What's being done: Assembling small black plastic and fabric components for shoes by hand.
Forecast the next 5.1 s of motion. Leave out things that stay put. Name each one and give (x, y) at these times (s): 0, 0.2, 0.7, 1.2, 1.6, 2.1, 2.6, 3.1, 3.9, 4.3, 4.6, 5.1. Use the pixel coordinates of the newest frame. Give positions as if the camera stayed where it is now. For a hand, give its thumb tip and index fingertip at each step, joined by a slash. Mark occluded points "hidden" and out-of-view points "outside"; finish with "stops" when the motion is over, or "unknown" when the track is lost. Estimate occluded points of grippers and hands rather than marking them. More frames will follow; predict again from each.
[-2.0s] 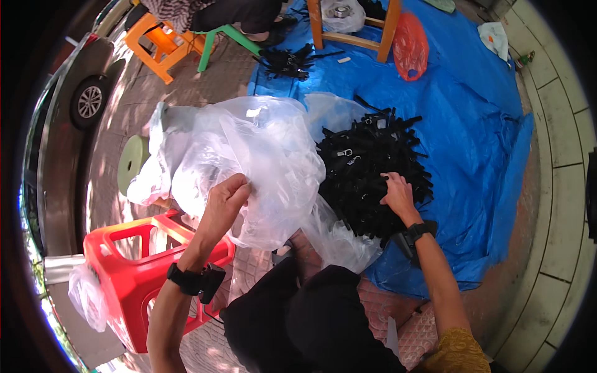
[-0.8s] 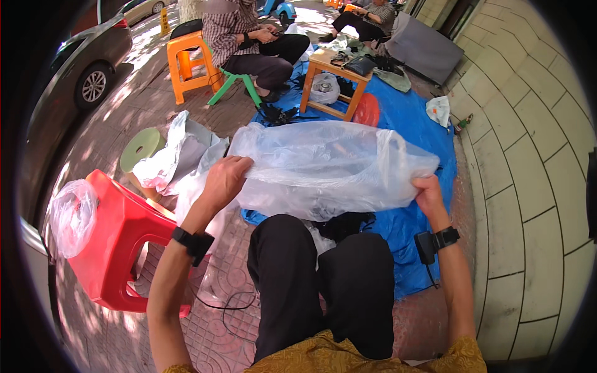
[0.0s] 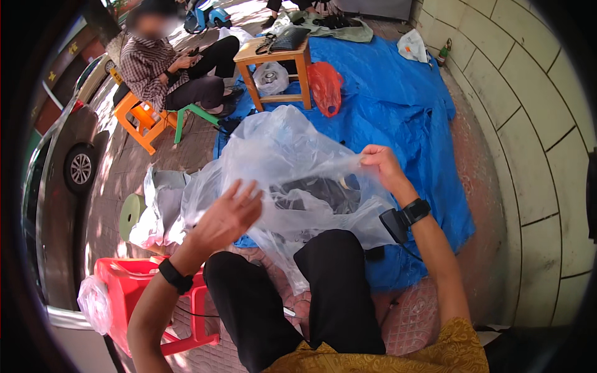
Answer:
large clear plastic bag: (294, 177) (319, 180) (398, 193) (348, 189) (352, 160) (367, 145) (363, 143) (366, 155) (364, 149) stops
black shoe strap: hidden hidden hidden hidden hidden hidden hidden hidden hidden (354, 196) (340, 188) (340, 173)
left hand: (248, 216)/(256, 201) (260, 211)/(264, 175) (318, 200)/(323, 200) (322, 146)/(318, 140) (312, 206)/(312, 193) (299, 142)/(297, 143) (333, 182)/(335, 172) (317, 201)/(320, 190) (298, 224)/(306, 213) (321, 204)/(323, 198) (345, 209)/(344, 211) (331, 186)/(336, 188)
right hand: (363, 161)/(359, 159) (361, 173)/(357, 172) (405, 187)/(395, 179) (360, 184)/(360, 181) (396, 141)/(391, 133) (429, 129)/(427, 123) (375, 200)/(371, 193) (369, 202)/(367, 199) (335, 220)/(332, 209) (355, 192)/(353, 188) (344, 183)/(341, 179) (335, 183)/(330, 178)

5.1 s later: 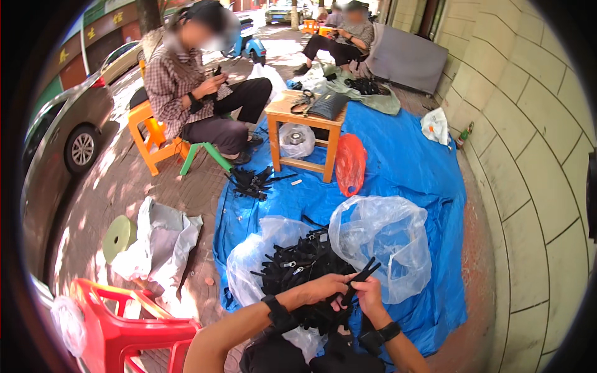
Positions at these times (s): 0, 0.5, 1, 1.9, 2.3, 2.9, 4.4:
black shoe strap: (359, 278) (344, 281) (345, 301) (377, 255) (404, 266) (380, 250) (380, 250)
black shoe strap: (353, 280) (316, 272) (288, 283) (305, 290) hidden hidden hidden
left hand: (346, 290)/(350, 289) (316, 278)/(320, 281) (291, 287)/(293, 288) (307, 289)/(308, 293) (346, 266)/(346, 264) (342, 310)/(342, 314) (304, 292)/(304, 293)
right hand: (350, 283)/(345, 277) (342, 281)/(338, 278) (347, 305)/(346, 300) (373, 261)/(374, 254) (401, 271)/(410, 263) (331, 306)/(325, 303) (339, 290)/(340, 289)

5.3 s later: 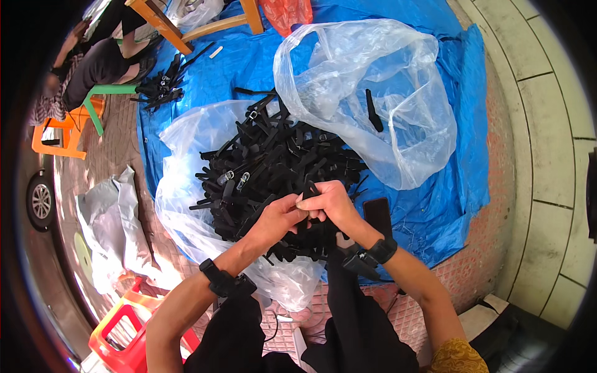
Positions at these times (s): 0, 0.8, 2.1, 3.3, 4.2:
black shoe strap: (310, 198) (366, 156) (345, 112) stops
black shoe strap: (300, 216) (188, 157) hidden hidden hidden
black shoe strap: hidden hidden hidden (272, 179) (361, 114)
left hand: (306, 211)/(308, 211) (185, 149)/(188, 143) (268, 219)/(259, 211) (279, 187)/(290, 186) (269, 227)/(266, 212)
right hand: (301, 201)/(302, 203) (357, 157)/(353, 154) (348, 178)/(339, 166) (309, 196)/(303, 183) (339, 201)/(346, 198)

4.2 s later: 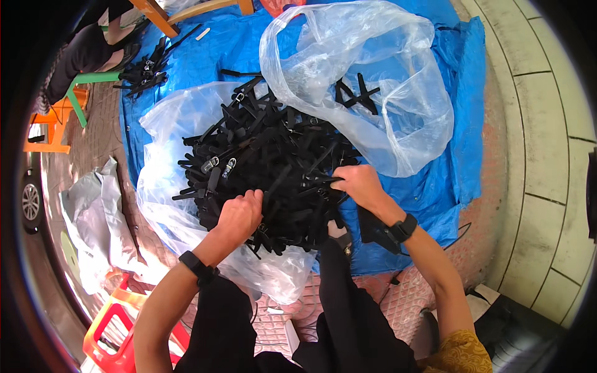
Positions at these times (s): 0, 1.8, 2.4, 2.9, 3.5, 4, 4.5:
black shoe strap: hidden (333, 150) (332, 144) (370, 94) hidden hidden hidden
black shoe strap: hidden hidden hidden hidden hidden (343, 156) (369, 118)
left hand: (260, 216)/(256, 200) (262, 205)/(256, 198) (255, 197)/(253, 200) (259, 197)/(257, 202) (258, 200)/(256, 204) (257, 198)/(255, 202) (263, 188)/(263, 195)
right hand: (334, 188)/(341, 185) (332, 159)/(339, 155) (332, 153)/(341, 152) (328, 159)/(336, 138) (347, 159)/(347, 154) (346, 159)/(342, 149) (365, 124)/(361, 103)

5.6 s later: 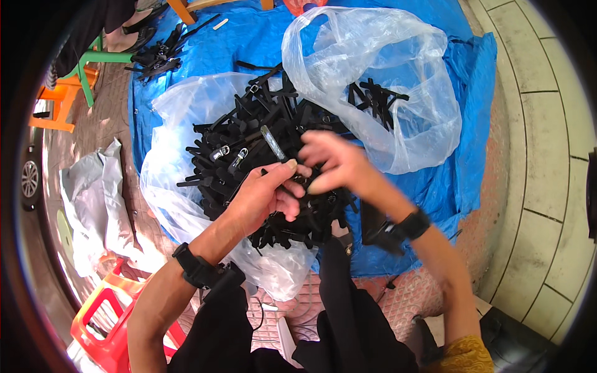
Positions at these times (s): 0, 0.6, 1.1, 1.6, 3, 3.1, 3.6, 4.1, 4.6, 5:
large clear plastic bag: (375, 86) (375, 86) (395, 86) (391, 100) stops
black shoe strap: (282, 157) (391, 93) hidden hidden hidden hidden hidden hidden hidden hidden
black shoe strap: hidden hidden hidden hidden (416, 157) (426, 141) (402, 136) stops
black shoe strap: (287, 183) (287, 183) (287, 183) (287, 183) (277, 179) (284, 179) (326, 188) hidden hidden hidden
black shoe strap: hidden hidden hidden hidden hidden hidden hidden hidden (340, 178) (408, 131)
black shoe strap: hidden hidden hidden hidden hidden hidden hidden hidden (253, 203) (266, 196)
left hand: (295, 162)/(310, 177) (283, 175)/(278, 163) (256, 193)/(259, 165) (265, 175)/(265, 143) (279, 190)/(282, 187) (285, 188)/(288, 185) (321, 201)/(317, 201) (279, 216)/(274, 196) (255, 198)/(260, 197) (267, 193)/(276, 190)
right hand: (324, 181)/(318, 134) (385, 107)/(391, 88) (461, 161)/(464, 149) (376, 192)/(375, 176) (420, 145)/(414, 137) (428, 135)/(434, 119) (328, 189)/(332, 190) (363, 179)/(363, 163) (339, 195)/(333, 180) (394, 154)/(391, 130)

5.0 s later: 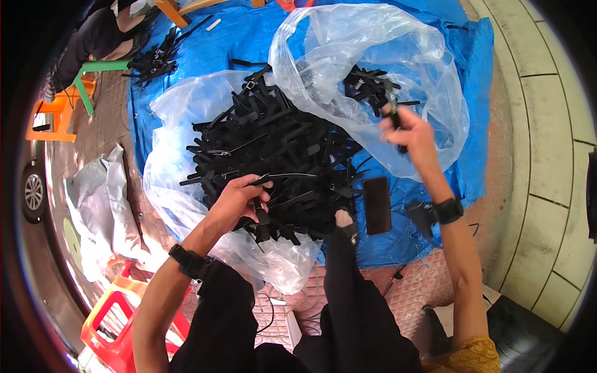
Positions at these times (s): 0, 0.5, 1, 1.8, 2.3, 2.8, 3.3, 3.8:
black shoe strap: (260, 191) (287, 194) hidden hidden hidden hidden hidden hidden
black shoe strap: hidden hidden hidden (343, 188) (343, 176) (405, 95) hidden hidden
black shoe strap: hidden hidden hidden (234, 170) (264, 169) (292, 167) hidden hidden
left hand: (261, 188)/(270, 185) (286, 189)/(287, 181) (270, 220)/(266, 194) (241, 186)/(243, 184) (267, 192)/(271, 188) (292, 192)/(300, 187) (255, 180)/(257, 163) (243, 185)/(241, 175)
right hand: (383, 141)/(378, 118) (291, 212)/(285, 173) (342, 164)/(337, 140) (338, 194)/(338, 188) (345, 186)/(338, 159) (396, 124)/(403, 93) (318, 176)/(319, 177) (343, 194)/(348, 190)

